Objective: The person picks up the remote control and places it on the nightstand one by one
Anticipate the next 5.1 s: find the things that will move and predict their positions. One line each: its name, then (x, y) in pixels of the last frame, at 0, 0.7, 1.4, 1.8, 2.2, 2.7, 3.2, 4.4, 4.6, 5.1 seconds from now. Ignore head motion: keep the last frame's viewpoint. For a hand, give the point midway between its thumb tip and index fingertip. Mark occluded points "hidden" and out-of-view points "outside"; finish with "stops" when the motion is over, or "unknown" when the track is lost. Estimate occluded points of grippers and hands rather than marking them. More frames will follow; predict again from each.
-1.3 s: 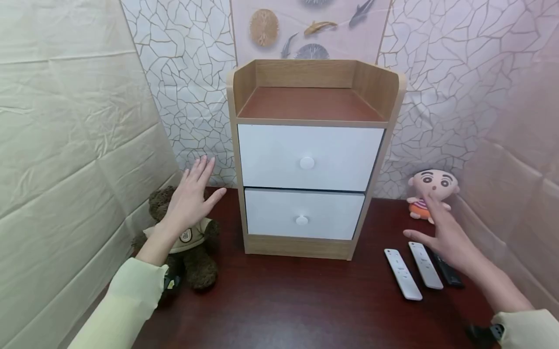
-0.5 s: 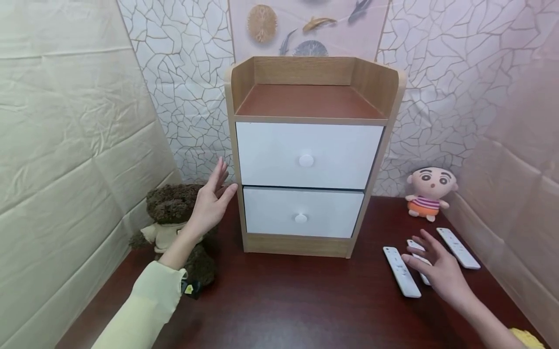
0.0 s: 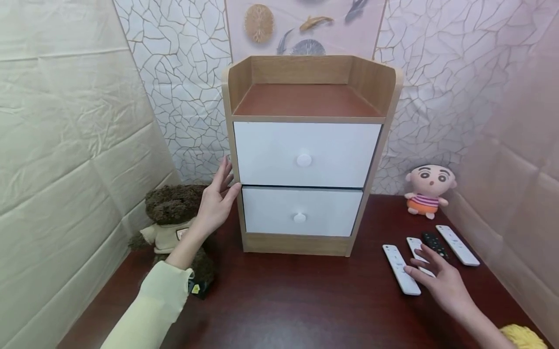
right hand: (417, 253) (416, 266) (414, 269) (415, 272) (412, 280) (413, 282) (413, 283) (418, 288) (420, 288) (429, 281)

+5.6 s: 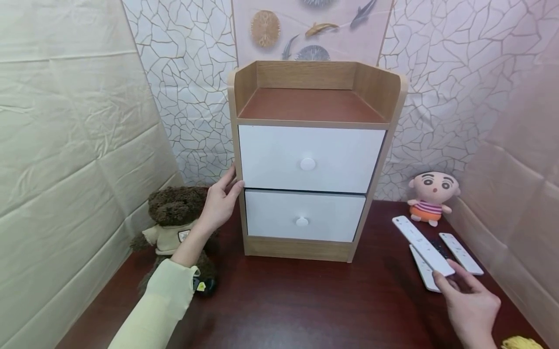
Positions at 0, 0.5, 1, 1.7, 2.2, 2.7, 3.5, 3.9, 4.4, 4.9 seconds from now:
white remote control: (423, 245) (434, 215) (442, 185) (414, 154) (370, 129) (339, 117) (302, 105) (286, 105) (281, 106) (273, 107)
right hand: (443, 263) (457, 235) (466, 209) (445, 180) (398, 151) (361, 136) (318, 118) (298, 115) (288, 113) (278, 112)

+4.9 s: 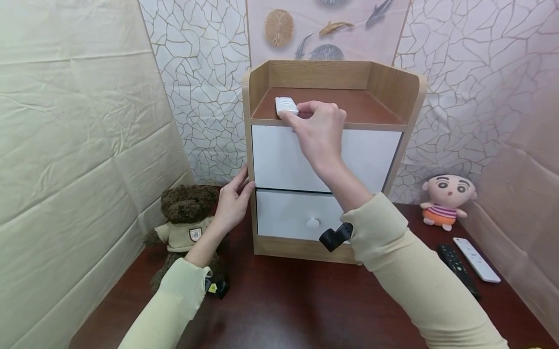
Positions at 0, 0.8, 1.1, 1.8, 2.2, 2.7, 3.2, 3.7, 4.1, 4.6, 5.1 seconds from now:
right hand: (293, 111) (293, 108) (292, 108) (393, 157) (450, 213) (489, 256) (475, 267) (457, 274) (454, 275) (460, 284) (459, 288)

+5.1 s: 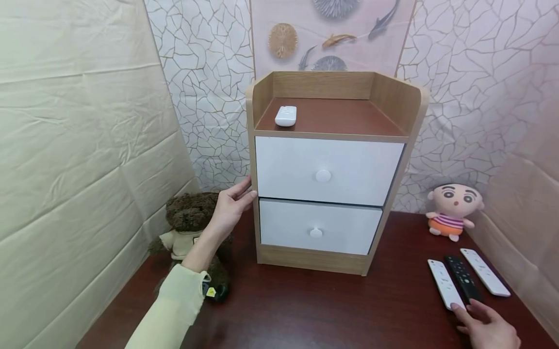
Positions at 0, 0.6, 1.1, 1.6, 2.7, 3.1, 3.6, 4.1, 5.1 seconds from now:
white remote control: (445, 284) (445, 284) (447, 284) (447, 285) (458, 276) (469, 267) (468, 252) (464, 238) (416, 191)
right hand: (466, 300) (461, 298) (459, 301) (461, 301) (476, 289) (490, 287) (488, 273) (486, 258) (443, 216)

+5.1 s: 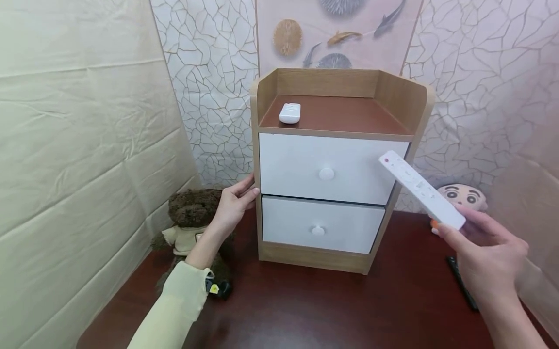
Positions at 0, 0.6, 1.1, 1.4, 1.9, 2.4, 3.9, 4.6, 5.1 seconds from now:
white remote control: (422, 190) (381, 157) (358, 132) (347, 122) (331, 116) (325, 115) (315, 115) stops
right hand: (449, 216) (409, 178) (380, 150) (368, 136) (349, 128) (340, 123) (327, 118) (324, 117) (343, 117)

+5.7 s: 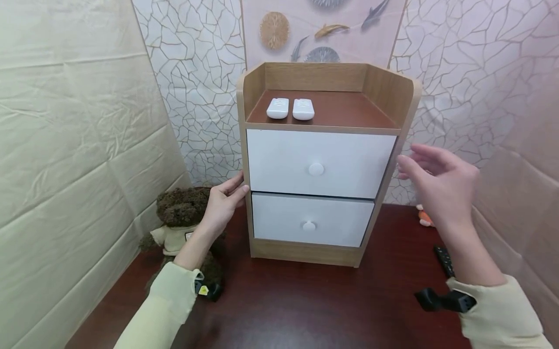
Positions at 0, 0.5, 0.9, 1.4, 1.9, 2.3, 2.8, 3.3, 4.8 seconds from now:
black remote control: (444, 261) (444, 261) (444, 261) (444, 261) (444, 261) (444, 261) (444, 261) (444, 261) (466, 274)
right hand: (409, 152) (451, 200) (463, 231) (474, 260) (478, 272) (475, 277) (474, 276) (474, 286) (480, 286)

